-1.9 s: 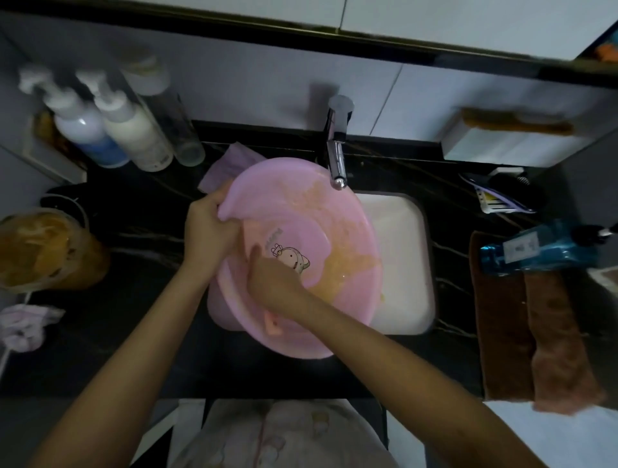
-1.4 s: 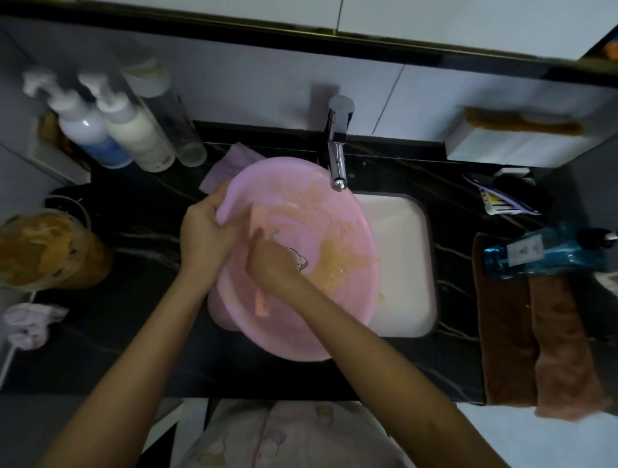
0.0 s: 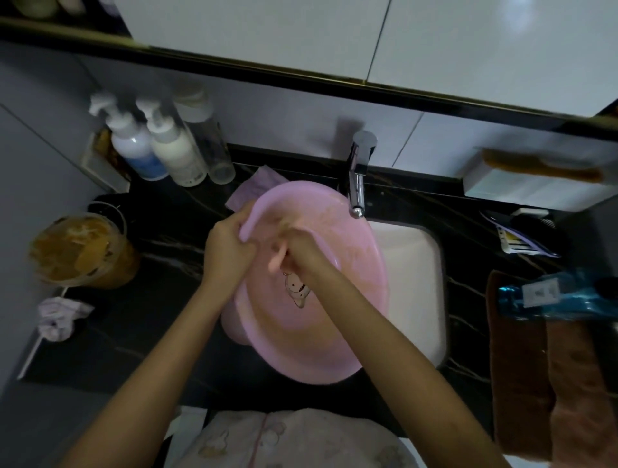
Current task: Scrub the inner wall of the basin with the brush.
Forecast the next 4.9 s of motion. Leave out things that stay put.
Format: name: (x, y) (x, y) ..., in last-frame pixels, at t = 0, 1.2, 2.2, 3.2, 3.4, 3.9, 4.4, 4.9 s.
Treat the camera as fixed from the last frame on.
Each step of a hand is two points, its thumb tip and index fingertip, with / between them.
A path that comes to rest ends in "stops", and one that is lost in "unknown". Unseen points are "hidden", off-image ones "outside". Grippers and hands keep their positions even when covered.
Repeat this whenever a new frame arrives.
pink plastic basin: (311, 282) (310, 274) (292, 280) (289, 282) (288, 282) (286, 274) stops
peach long-handled scrub brush: (280, 251) (262, 244) (326, 226) (288, 215) (341, 239) (375, 311) (376, 330) (297, 390)
left hand: (253, 236)/(266, 201) (258, 243)/(258, 206) (233, 250)/(232, 206) (228, 246)/(228, 197) (228, 245)/(233, 203) (226, 244)/(231, 208) (227, 250)/(235, 215) (227, 251)/(236, 220)
right hand: (286, 239)/(276, 238) (263, 219)/(261, 221) (327, 233)/(347, 200) (290, 229)/(295, 189) (345, 249)/(351, 212) (397, 344)/(380, 298) (380, 336)/(370, 309) (287, 383)/(281, 365)

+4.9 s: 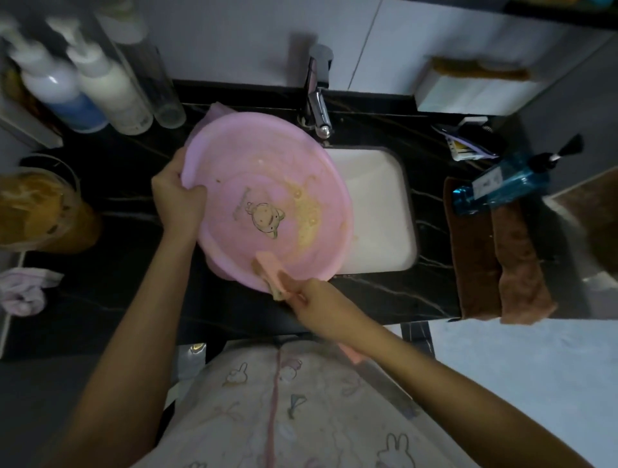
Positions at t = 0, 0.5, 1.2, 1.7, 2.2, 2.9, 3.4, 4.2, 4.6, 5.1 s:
pink plastic basin: (267, 202) (265, 202) (269, 203) (268, 208) (275, 204) (274, 200) (277, 197) (260, 183) (264, 177) (266, 177)
peach long-handled scrub brush: (297, 298) (299, 301) (235, 280) (334, 207) (248, 244) (307, 220) (281, 190) (326, 217) (315, 180) (284, 261)
left hand: (201, 184)/(204, 150) (199, 192)/(201, 157) (197, 203)/(202, 169) (200, 198)/(205, 165) (206, 192)/(206, 160) (201, 188)/(201, 148) (207, 178)/(206, 138) (194, 145)/(195, 92) (208, 128)/(218, 68) (211, 128)/(228, 73)
right hand: (288, 293)/(278, 283) (290, 286)/(285, 278) (224, 269)/(225, 251) (337, 214)/(335, 194) (247, 244)/(250, 228) (306, 227)/(300, 210) (285, 203)/(283, 169) (339, 218)/(320, 214) (324, 188)/(304, 168) (292, 269)/(260, 250)

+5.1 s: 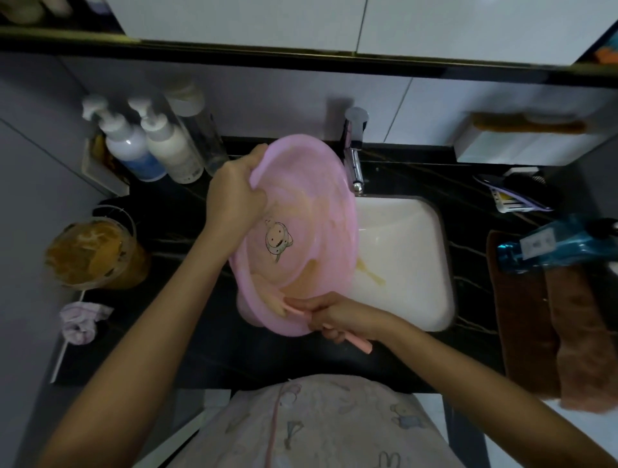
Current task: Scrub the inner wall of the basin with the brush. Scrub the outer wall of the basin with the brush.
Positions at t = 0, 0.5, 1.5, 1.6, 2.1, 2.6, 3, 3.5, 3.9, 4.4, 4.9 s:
pink plastic basin: (295, 235) (295, 238) (294, 242) (294, 241) (294, 238) (293, 239) (290, 242) (291, 245) (289, 245) (305, 261) (366, 284)
peach long-handled scrub brush: (309, 316) (349, 194) (351, 241) (356, 210) (353, 230) (317, 313) (275, 211) (310, 162) (299, 298) (376, 266) (494, 289)
left hand: (247, 192)/(267, 144) (247, 193)/(263, 141) (249, 193)/(261, 142) (248, 192)/(261, 142) (249, 190)/(262, 141) (248, 193)/(265, 147) (229, 153)/(252, 153) (230, 165)/(248, 159) (240, 177)/(245, 161) (237, 225)/(240, 191) (296, 242)/(293, 239)
right hand: (317, 325)/(286, 303) (356, 199)/(336, 184) (364, 239)/(343, 234) (373, 214)/(344, 204) (359, 240)/(340, 220) (321, 314)/(298, 297) (268, 204)/(264, 201) (298, 165)/(299, 153) (292, 296)/(272, 299) (380, 272)/(393, 276) (468, 291)/(466, 304)

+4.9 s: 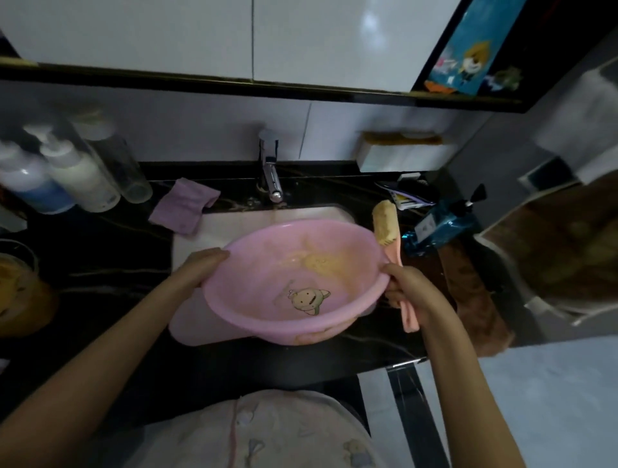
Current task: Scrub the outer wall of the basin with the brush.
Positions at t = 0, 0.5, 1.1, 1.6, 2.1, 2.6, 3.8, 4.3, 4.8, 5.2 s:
pink plastic basin: (297, 280) (296, 285) (275, 246) (282, 239) (285, 234) (284, 238) (301, 240) (312, 248) (313, 259) (312, 255)
peach long-handled scrub brush: (396, 262) (353, 241) (347, 255) (329, 224) (343, 239) (345, 220) (356, 233) (332, 254) (342, 227) (342, 238)
left hand: (229, 252)/(227, 252) (303, 281)/(301, 265) (254, 209)/(248, 230) (258, 205)/(240, 226) (256, 200)/(243, 225) (263, 202)/(246, 226) (277, 214)/(272, 234) (290, 230)/(289, 240) (301, 238)/(298, 248) (290, 235)/(289, 247)
right hand: (378, 269)/(378, 279) (333, 240)/(331, 251) (345, 256)/(342, 235) (324, 218)/(325, 188) (337, 240)/(332, 208) (340, 215)/(339, 190) (348, 213)/(353, 196) (323, 230)/(343, 221) (335, 219)/(350, 213) (338, 223)/(357, 202)

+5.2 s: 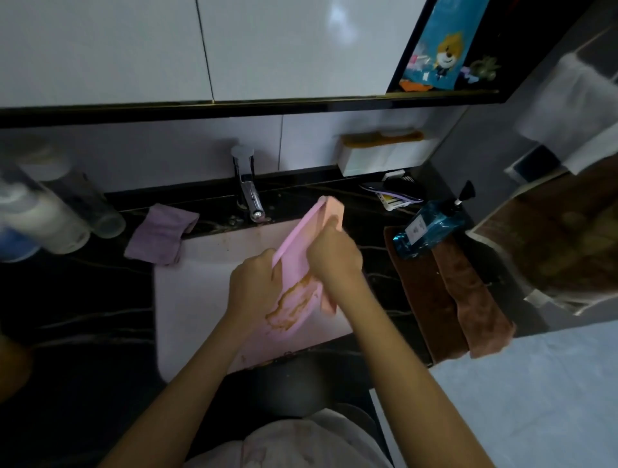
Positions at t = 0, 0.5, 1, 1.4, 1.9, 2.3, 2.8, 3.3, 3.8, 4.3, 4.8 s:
pink plastic basin: (299, 273) (284, 258) (273, 254) (265, 247) (271, 251) (264, 254) (262, 253) (262, 253) (265, 255) stops
peach long-handled scrub brush: (329, 251) (308, 255) (323, 267) (306, 281) (305, 290) (285, 316) (274, 304) (269, 329) (288, 296) (259, 316) (303, 292)
left hand: (273, 255)/(274, 268) (247, 241)/(246, 257) (240, 232)/(239, 252) (232, 220)/(226, 243) (231, 221)/(224, 245) (213, 228)/(211, 255) (206, 225)/(207, 253) (207, 225)/(207, 252) (209, 225)/(209, 250) (207, 227)/(211, 252) (214, 234)/(218, 260)
right hand: (323, 237)/(340, 211) (301, 246)/(307, 209) (315, 259)/(333, 223) (296, 277)/(317, 242) (305, 278)/(331, 259) (288, 296)/(310, 288) (276, 286)/(300, 268) (271, 310)/(299, 294) (283, 287)/(315, 269) (259, 301)/(293, 270) (302, 275)/(330, 263)

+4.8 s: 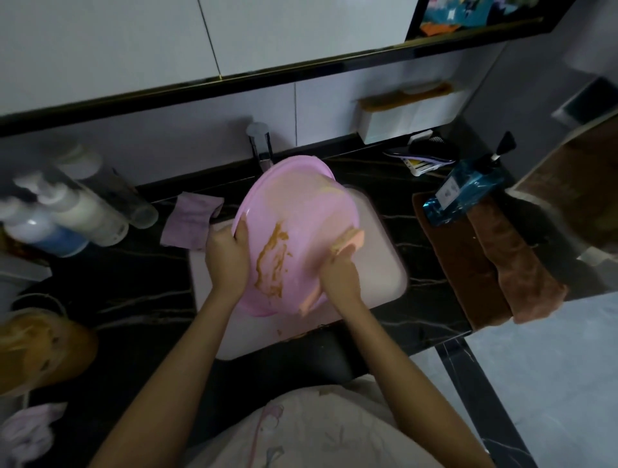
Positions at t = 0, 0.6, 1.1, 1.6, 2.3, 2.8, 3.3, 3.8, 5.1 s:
peach long-handled scrub brush: (331, 269) (331, 249) (290, 283) (328, 259) (328, 282) (308, 268) (318, 278) (295, 280) (294, 293)
left hand: (238, 218)/(245, 243) (233, 219)/(239, 248) (227, 219)/(236, 248) (228, 221)/(233, 247) (231, 219)/(238, 248) (232, 215)/(239, 243) (232, 218)/(240, 241) (226, 220)/(235, 248) (222, 227)/(233, 254)
right hand: (328, 253)/(357, 238) (329, 240)/(361, 219) (285, 269)/(322, 237) (325, 248)/(360, 229) (325, 268)/(355, 248) (308, 264)/(341, 239) (317, 267)/(350, 242) (284, 264)/(318, 233) (278, 286)/(319, 242)

